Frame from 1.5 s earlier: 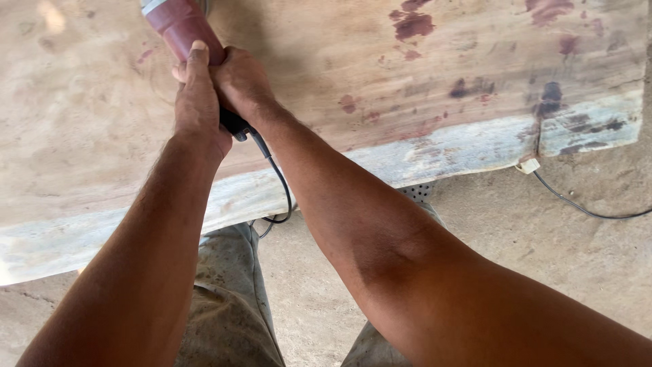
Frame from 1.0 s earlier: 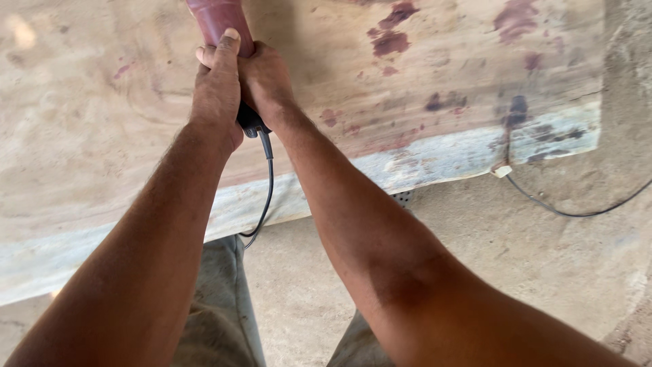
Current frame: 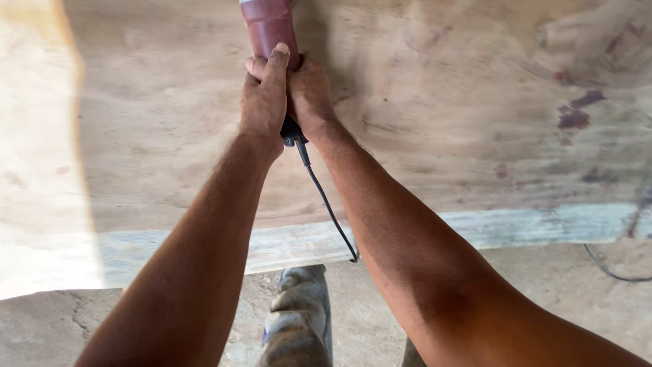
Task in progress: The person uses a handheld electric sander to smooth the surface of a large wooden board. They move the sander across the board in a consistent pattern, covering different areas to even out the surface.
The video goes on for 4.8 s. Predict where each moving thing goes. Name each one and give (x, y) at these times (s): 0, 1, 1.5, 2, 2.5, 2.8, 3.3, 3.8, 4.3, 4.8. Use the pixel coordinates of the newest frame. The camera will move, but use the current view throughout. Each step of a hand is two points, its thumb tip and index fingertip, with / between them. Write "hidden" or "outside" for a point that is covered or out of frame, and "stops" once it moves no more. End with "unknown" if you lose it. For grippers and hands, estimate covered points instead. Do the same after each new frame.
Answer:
maroon corded angle grinder sander: (274, 45) (366, 53) (381, 47) (277, 29) (238, 24) (352, 40) (394, 46) (450, 42) (520, 34) (534, 41)
left hand: (278, 49)/(275, 60) (374, 44)/(354, 56) (390, 37)/(369, 50) outside/(270, 17) (202, 95)/(110, 71) (219, 98)/(126, 63) unknown
right hand: (252, 62)/(267, 67) (349, 57)/(349, 64) (365, 43)/(363, 52) (263, 10)/(264, 17) (208, 31)/(233, 46) (321, 38)/(343, 60) (377, 30)/(387, 60) (433, 24)/(435, 56) (497, 30)/(493, 60) (515, 37)/(502, 61)

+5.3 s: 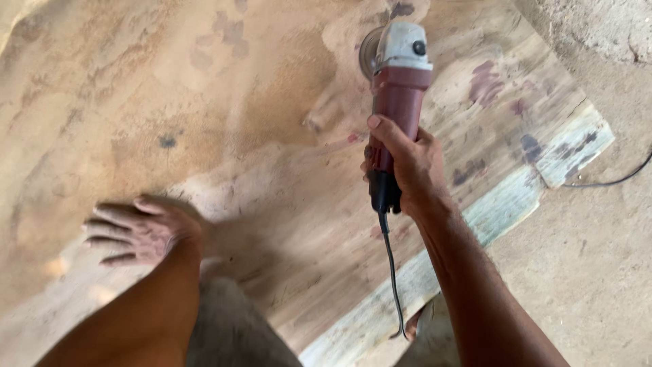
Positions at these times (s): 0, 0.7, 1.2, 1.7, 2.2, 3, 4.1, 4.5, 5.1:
maroon corded angle grinder sander: (395, 112) (374, 145) (163, 147) outside outside outside outside outside outside
left hand: (138, 195)/(94, 214) (152, 183)/(91, 197) outside outside outside outside outside stops
right hand: (375, 123)/(378, 131) (346, 147)/(352, 157) (121, 171)/(173, 169) outside outside outside outside outside outside

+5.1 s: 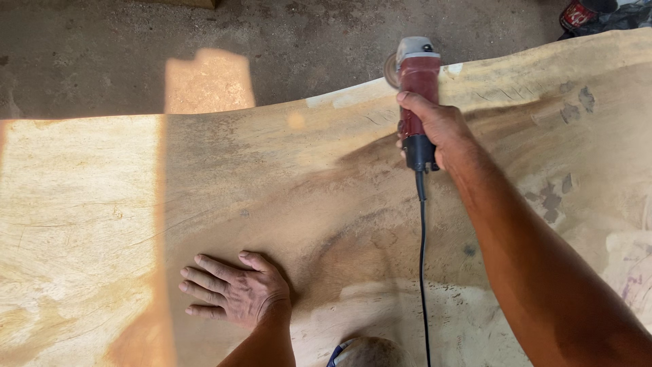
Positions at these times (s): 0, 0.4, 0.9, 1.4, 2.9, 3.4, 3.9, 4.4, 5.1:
maroon corded angle grinder sander: (418, 98) (366, 131) (487, 102) (464, 89) (473, 120) (368, 125) (290, 156) (438, 132) (378, 166)
right hand: (399, 97)/(406, 116) (352, 139)/(362, 149) (466, 96)/(472, 112) (446, 83)/(451, 102) (452, 116)/(458, 130) (349, 125)/(358, 139) (274, 167)/(291, 176) (416, 135)/(423, 147) (365, 179)/(373, 185)

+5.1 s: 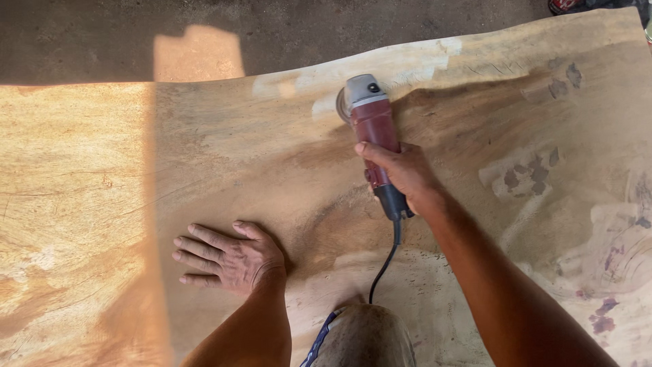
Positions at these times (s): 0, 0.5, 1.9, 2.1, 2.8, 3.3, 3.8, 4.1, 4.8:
maroon corded angle grinder sander: (375, 139) (460, 126) (457, 103) (514, 88) (486, 73) (518, 61) (516, 75) (528, 72) (542, 78)
right hand: (362, 150)/(370, 158) (439, 127)/(444, 141) (444, 106)/(448, 120) (499, 87)/(503, 103) (472, 75)/(476, 91) (502, 58)/(503, 76) (500, 73)/(503, 88) (511, 67)/(513, 82) (523, 72)/(526, 88)

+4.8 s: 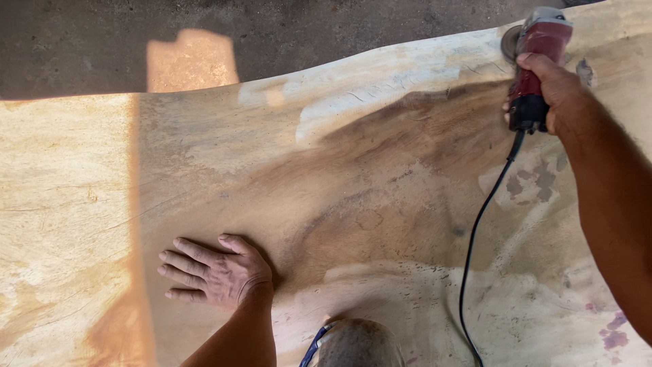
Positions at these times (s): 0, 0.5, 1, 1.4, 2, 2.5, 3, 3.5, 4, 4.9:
maroon corded angle grinder sander: (537, 65) (497, 84) (482, 97) (537, 96) (478, 79) (404, 86) (413, 101) (316, 114) (270, 141) (240, 152)
left hand: (223, 235)/(171, 241) (223, 236)/(169, 242) (224, 235)/(173, 242) (224, 236)/(173, 243) (224, 233)/(173, 239) (218, 232)/(169, 238) (194, 239)/(155, 227) (29, 289)/outside (10, 284)/outside outside
right hand: (515, 59)/(521, 76) (480, 85)/(487, 99) (469, 100)/(474, 114) (514, 90)/(517, 107) (457, 76)/(461, 92) (383, 86)/(394, 102) (387, 98)/(401, 113) (291, 118)/(312, 132) (248, 142)/(268, 152) (216, 156)/(243, 166)

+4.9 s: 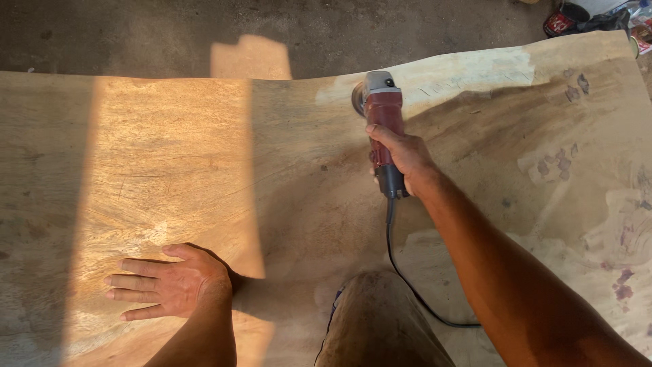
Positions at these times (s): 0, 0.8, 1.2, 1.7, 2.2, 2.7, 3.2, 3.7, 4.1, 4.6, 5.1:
maroon corded angle grinder sander: (384, 128) (333, 124) (329, 115) (362, 100) (291, 129) (383, 112) (349, 134) (411, 116) (299, 143) (435, 132) (334, 146)
left hand: (156, 248)/(110, 261) (171, 247)/(120, 261) (167, 247)/(117, 262) (170, 246)/(118, 261) (171, 248)/(120, 261) (169, 247)/(117, 262) (172, 248)/(121, 262) (171, 247)/(121, 261) (169, 248)/(121, 263) stops
right hand: (370, 129)/(374, 143) (314, 124)/(321, 138) (312, 114)/(321, 130) (345, 93)/(351, 109) (272, 132)/(286, 147) (363, 107)/(369, 122) (332, 136)/(341, 148) (394, 111)/(399, 126) (284, 148)/(295, 161) (414, 124)/(416, 138) (321, 151)/(329, 163)

